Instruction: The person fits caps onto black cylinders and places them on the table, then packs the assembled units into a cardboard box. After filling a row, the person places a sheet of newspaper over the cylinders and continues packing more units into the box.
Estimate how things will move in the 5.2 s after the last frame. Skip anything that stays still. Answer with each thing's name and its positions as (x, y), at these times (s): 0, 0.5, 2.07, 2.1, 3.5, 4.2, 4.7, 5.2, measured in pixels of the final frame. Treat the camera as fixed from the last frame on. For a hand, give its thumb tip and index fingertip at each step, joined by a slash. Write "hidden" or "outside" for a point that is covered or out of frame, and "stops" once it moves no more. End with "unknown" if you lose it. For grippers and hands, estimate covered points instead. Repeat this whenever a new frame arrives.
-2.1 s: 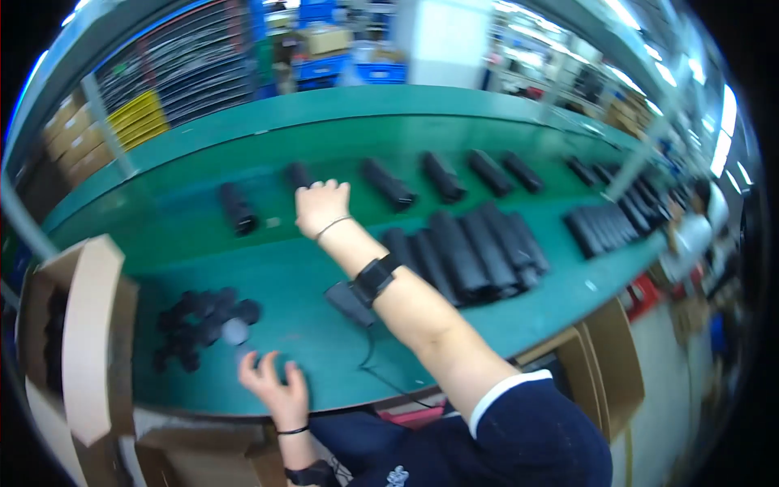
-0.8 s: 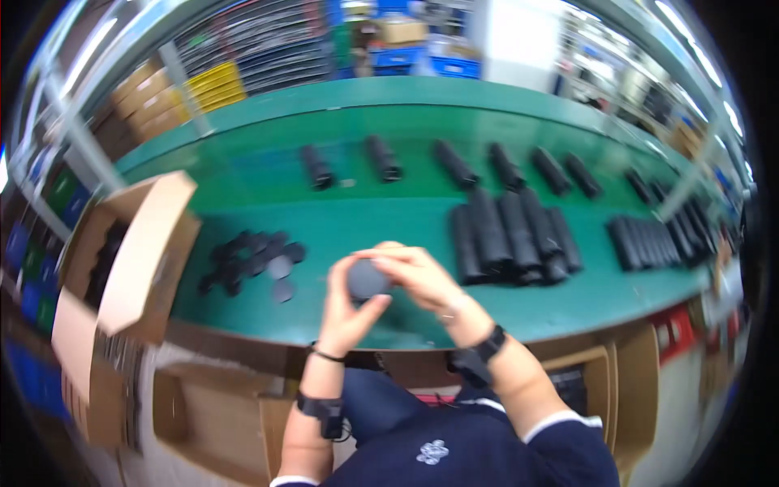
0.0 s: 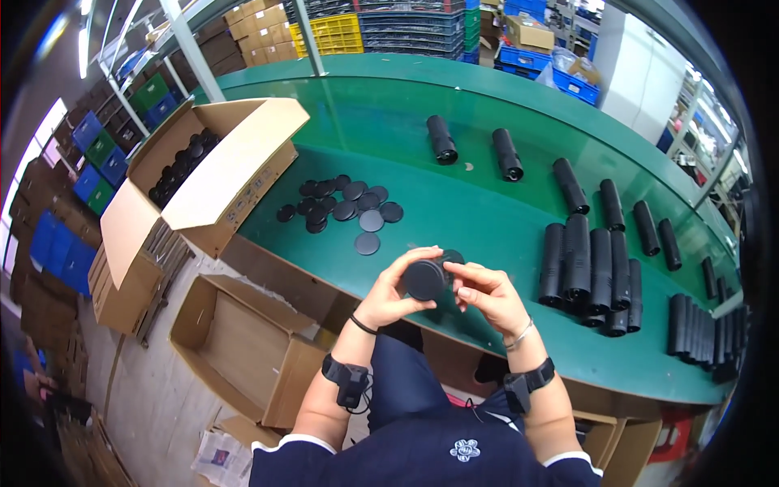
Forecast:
black cylinder: (430, 278) (404, 188) (400, 130) stops
black cylinder: hidden hidden (449, 260) (447, 262) (426, 257) (368, 129) (389, 131) (389, 131)
left hand: (437, 308)/(436, 254) (390, 249)/(362, 223) (458, 280)/(447, 231) (455, 283)/(446, 235) (378, 233)/(406, 223) (381, 276)/(373, 264) (375, 264)/(371, 253) (459, 237)/(458, 226)
right hand: (462, 292)/(448, 267) (426, 224)/(436, 181) (476, 277)/(479, 240) (481, 267)/(478, 238) (441, 295)/(439, 237) (360, 149)/(373, 125) (466, 189)/(477, 168) (475, 277)/(503, 225)

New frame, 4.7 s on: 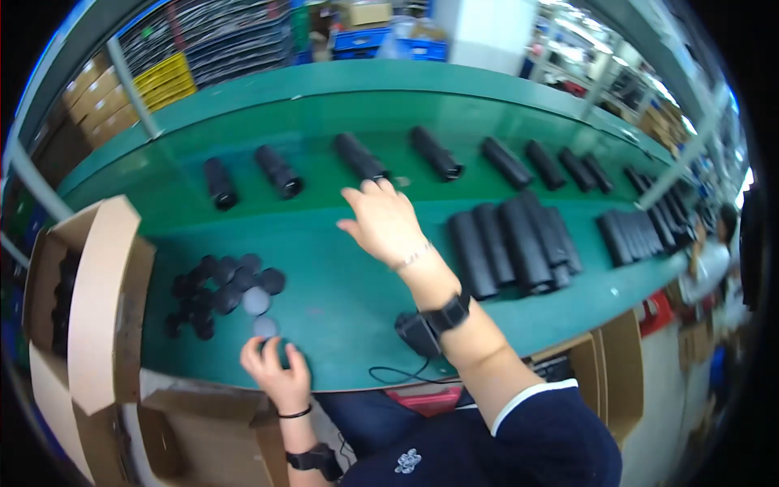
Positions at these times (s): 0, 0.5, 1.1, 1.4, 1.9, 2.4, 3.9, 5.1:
black cylinder: hidden (496, 329) (465, 354) (424, 381) (390, 405) (402, 346) (653, 228) (702, 247)
black cylinder: hidden hidden (536, 252) (536, 252) (536, 252) (536, 252) (527, 246) (607, 287)
left hand: (287, 350)/(277, 341) (361, 286)/(354, 271) (426, 339)/(390, 285) (419, 348)/(386, 306) (323, 338)/(339, 305) (273, 336)/(278, 301) (476, 224)/(457, 223) (592, 296)/(573, 246)
right hand: (345, 226)/(349, 196) (399, 319)/(407, 255) (430, 300)/(406, 288) (416, 316)/(395, 304) (394, 329)/(372, 312) (382, 334)/(361, 276) (661, 245)/(667, 237) (570, 321)/(583, 271)

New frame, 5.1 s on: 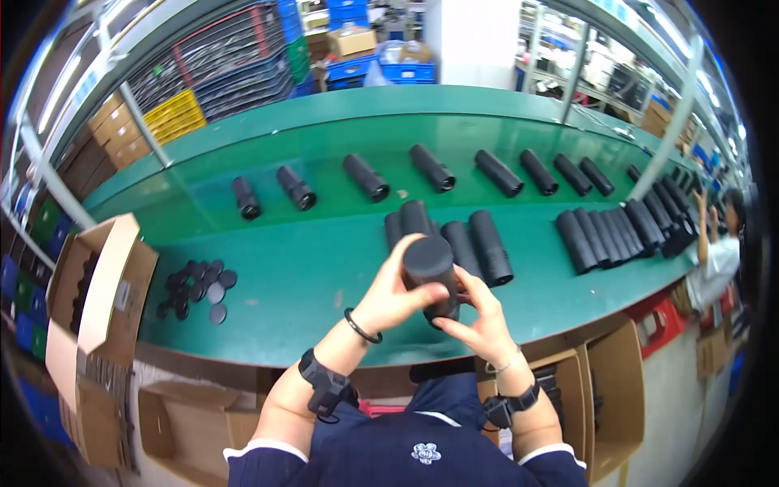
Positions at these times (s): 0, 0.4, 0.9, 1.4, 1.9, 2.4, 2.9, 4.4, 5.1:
black cylinder: (432, 278) (389, 330) (370, 324) (612, 213) (631, 217) hidden hidden hidden hidden
black cylinder: (416, 222) (416, 222) (416, 222) (419, 244) (411, 254) (427, 296) (437, 311) hidden hidden
black cylinder: (394, 229) (394, 229) (394, 229) (394, 229) (394, 229) (394, 229) (394, 229) (420, 316) (609, 216)
black cylinder: hidden hidden (448, 255) (448, 255) (448, 255) (448, 255) (448, 255) (448, 255) (426, 262)
left hand: (444, 292)/(433, 240) (408, 352)/(406, 305) (380, 332)/(387, 297) (421, 223)/(402, 203) (420, 236)/(409, 209) (437, 328)/(433, 273) (410, 312)/(445, 278) (429, 337)/(427, 292) (439, 237)/(396, 214)
right hand: (439, 321)/(453, 266) (415, 322)/(409, 301) (405, 354)/(401, 305) (611, 240)/(629, 224) (630, 224)/(635, 217) (449, 286)/(435, 270) (453, 346)/(457, 287) (439, 322)/(434, 290) (613, 241)/(626, 222)

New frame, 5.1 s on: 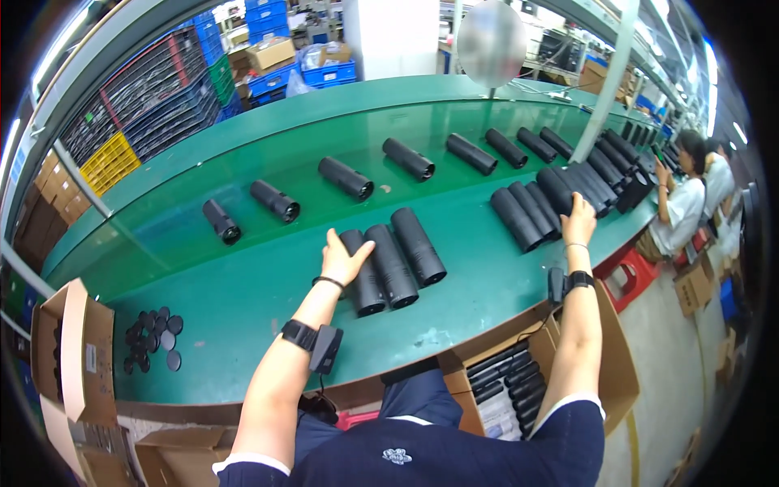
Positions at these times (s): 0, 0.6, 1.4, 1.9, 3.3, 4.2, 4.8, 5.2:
black cylinder: (556, 191) (543, 204) hidden hidden hidden hidden hidden hidden
black cylinder: (363, 273) (345, 316) (547, 195) (529, 204) hidden hidden hidden hidden
black cylinder: (392, 265) (392, 265) (390, 268) (376, 295) (594, 174) (597, 168) hidden hidden
black cylinder: (417, 246) (417, 246) (417, 246) (417, 246) (395, 251) (431, 268) (416, 290) (566, 177)
left hand: (373, 245)/(327, 227) (370, 334)/(357, 287) (391, 242)/(349, 223) (375, 317)/(380, 267) (405, 247)/(365, 217) (439, 298)/(430, 247) (390, 301)/(425, 268) (370, 288)/(382, 268)
right hand: (566, 215)/(577, 193) (374, 304)/(360, 284) (551, 220)/(560, 192) (401, 282)/(384, 267) (602, 198)/(612, 177) (448, 266)/(433, 252) (436, 328)/(439, 273) (565, 211)/(586, 185)

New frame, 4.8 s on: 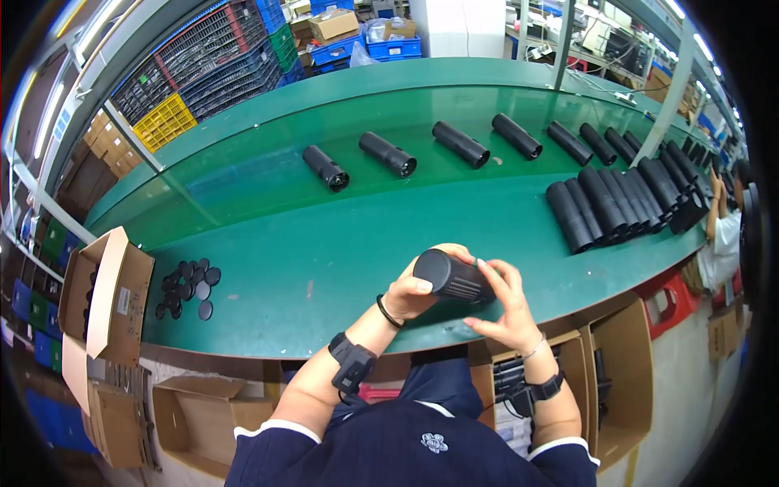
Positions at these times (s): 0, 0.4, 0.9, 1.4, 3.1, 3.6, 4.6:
black cylinder: (454, 278) (621, 181) (651, 182) (644, 191) hidden hidden hidden
black cylinder: hidden hidden hidden hidden (491, 395) (509, 405) (402, 304)
black cylinder: hidden hidden hidden hidden (498, 365) (509, 386) (377, 262)
black cylinder: hidden hidden hidden hidden (493, 380) (518, 392) (398, 261)
left hand: (426, 285)/(467, 255) (408, 268)/(424, 250) (383, 280)/(394, 266) (428, 378)/(453, 358) (494, 383)/(496, 357) (510, 398)/(520, 384) (386, 243)/(396, 240)
right hand: (469, 319)/(480, 263) (615, 217)/(638, 193) (654, 202)/(668, 193) (450, 485)/(450, 481) (479, 395)/(485, 394) (497, 407)/(505, 398) (421, 259)/(423, 247)

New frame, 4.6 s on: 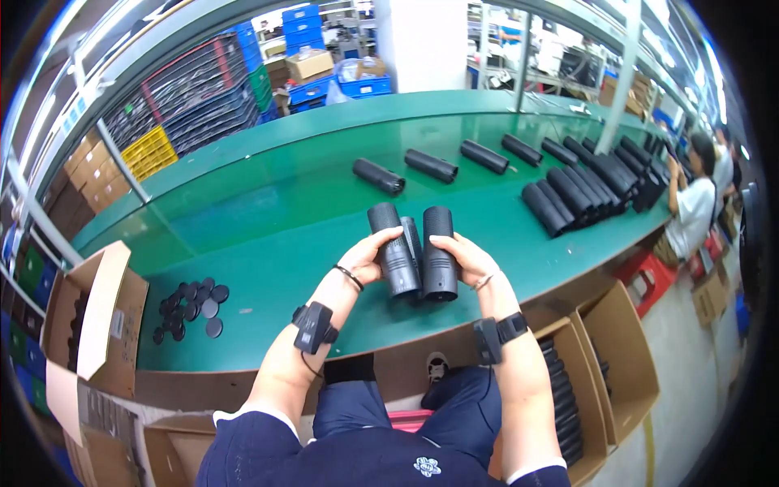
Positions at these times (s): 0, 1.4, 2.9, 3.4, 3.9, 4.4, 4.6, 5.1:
black cylinder: (439, 253) (430, 231) (504, 187) (591, 164) (588, 157) hidden hidden hidden
black cylinder: (394, 250) (304, 251) (331, 234) (384, 205) (488, 168) (583, 162) (575, 164) (575, 164)
black cylinder: (413, 247) (390, 258) (390, 258) (390, 258) (390, 258) (400, 261) (415, 227) (411, 244)
left hand: (404, 229)/(408, 230) (340, 261)/(349, 239) (334, 248)/(334, 237) (368, 229)/(379, 226) (464, 225)/(446, 197) (404, 239)/(374, 214) (427, 249)/(418, 207) (391, 224)/(406, 218)
right hand: (435, 239)/(431, 236) (455, 254)/(463, 224) (506, 215)/(523, 198) (602, 183)/(611, 169) (496, 223)/(504, 184) (584, 176)/(587, 159) (486, 238)/(480, 204) (416, 271)/(429, 239)

